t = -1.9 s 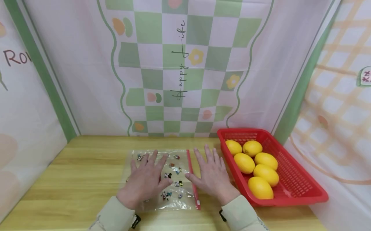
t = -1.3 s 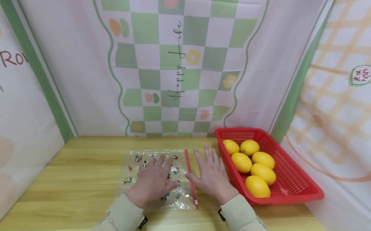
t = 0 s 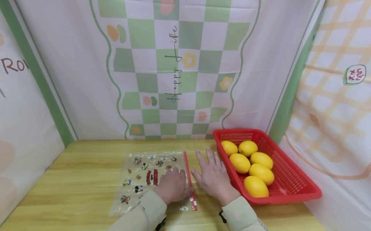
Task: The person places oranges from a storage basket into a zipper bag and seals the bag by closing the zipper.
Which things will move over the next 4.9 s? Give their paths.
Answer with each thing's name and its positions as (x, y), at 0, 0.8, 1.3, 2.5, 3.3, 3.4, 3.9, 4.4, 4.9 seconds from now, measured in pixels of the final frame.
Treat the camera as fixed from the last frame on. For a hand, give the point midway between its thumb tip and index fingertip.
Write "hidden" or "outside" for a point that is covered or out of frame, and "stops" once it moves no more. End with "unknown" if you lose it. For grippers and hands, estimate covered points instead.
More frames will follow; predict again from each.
left hand: (196, 181) (198, 186) (197, 180) (193, 187) (193, 174) (193, 174) stops

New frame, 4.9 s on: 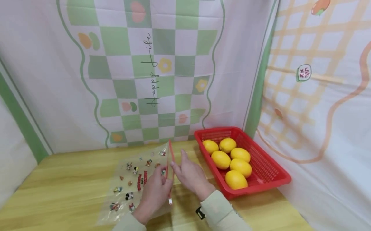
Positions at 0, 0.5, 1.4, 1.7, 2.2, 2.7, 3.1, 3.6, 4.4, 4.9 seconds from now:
clear cartoon-print zipper bag with red zip: (141, 184) (142, 184) (144, 186) (145, 187) (145, 184) (148, 182) (150, 182) (150, 184) (151, 189) (153, 190)
left hand: (176, 172) (175, 171) (169, 165) (168, 160) (165, 160) (158, 163) (156, 162) (154, 162) (154, 171) (156, 171)
right hand: (185, 156) (182, 158) (179, 161) (179, 161) (183, 161) (187, 162) (189, 163) (193, 163) stops

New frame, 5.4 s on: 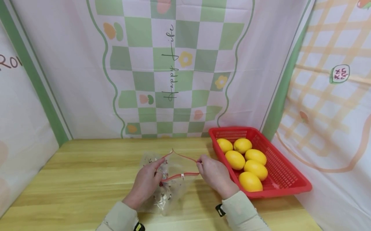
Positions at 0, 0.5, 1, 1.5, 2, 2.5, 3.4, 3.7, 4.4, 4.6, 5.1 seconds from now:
right hand: (205, 164) (205, 162) (212, 154) (228, 147) (239, 149) (246, 156) (248, 165) (247, 167) (245, 174) (246, 177) (245, 177)

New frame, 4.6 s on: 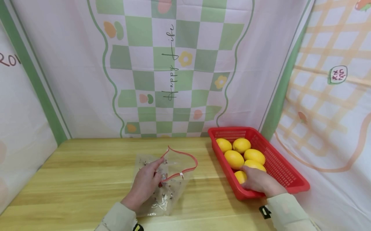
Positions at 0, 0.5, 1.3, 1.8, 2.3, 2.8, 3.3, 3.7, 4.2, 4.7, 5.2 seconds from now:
yellow oval citrus fruit: (245, 179) (243, 178) (243, 178) (242, 173) (242, 163) (232, 156) (219, 152) (208, 151) (195, 152) (188, 155) (186, 159)
right hand: (245, 177) (244, 177) (244, 176) (243, 172) (245, 161) (236, 154) (223, 150) (212, 150) (199, 150) (193, 154) (191, 158)

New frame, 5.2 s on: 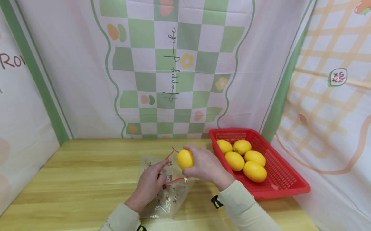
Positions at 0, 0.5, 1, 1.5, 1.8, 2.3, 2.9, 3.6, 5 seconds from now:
yellow oval citrus fruit: (187, 159) (186, 160) (186, 163) (176, 173) (176, 173) (176, 173) (177, 172) (170, 176) (172, 175)
left hand: (173, 166) (173, 166) (173, 166) (172, 167) (172, 167) (171, 166) (171, 160) stops
right hand: (191, 158) (191, 159) (191, 162) (194, 167) (197, 165) (199, 165) (203, 155) (206, 151) (213, 144)

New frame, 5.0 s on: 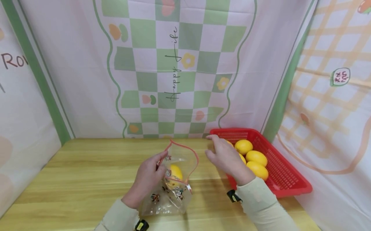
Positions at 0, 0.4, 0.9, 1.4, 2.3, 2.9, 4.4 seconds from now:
right hand: (215, 144) (224, 138) (238, 138) (249, 146) (253, 158) (255, 162) (255, 170)

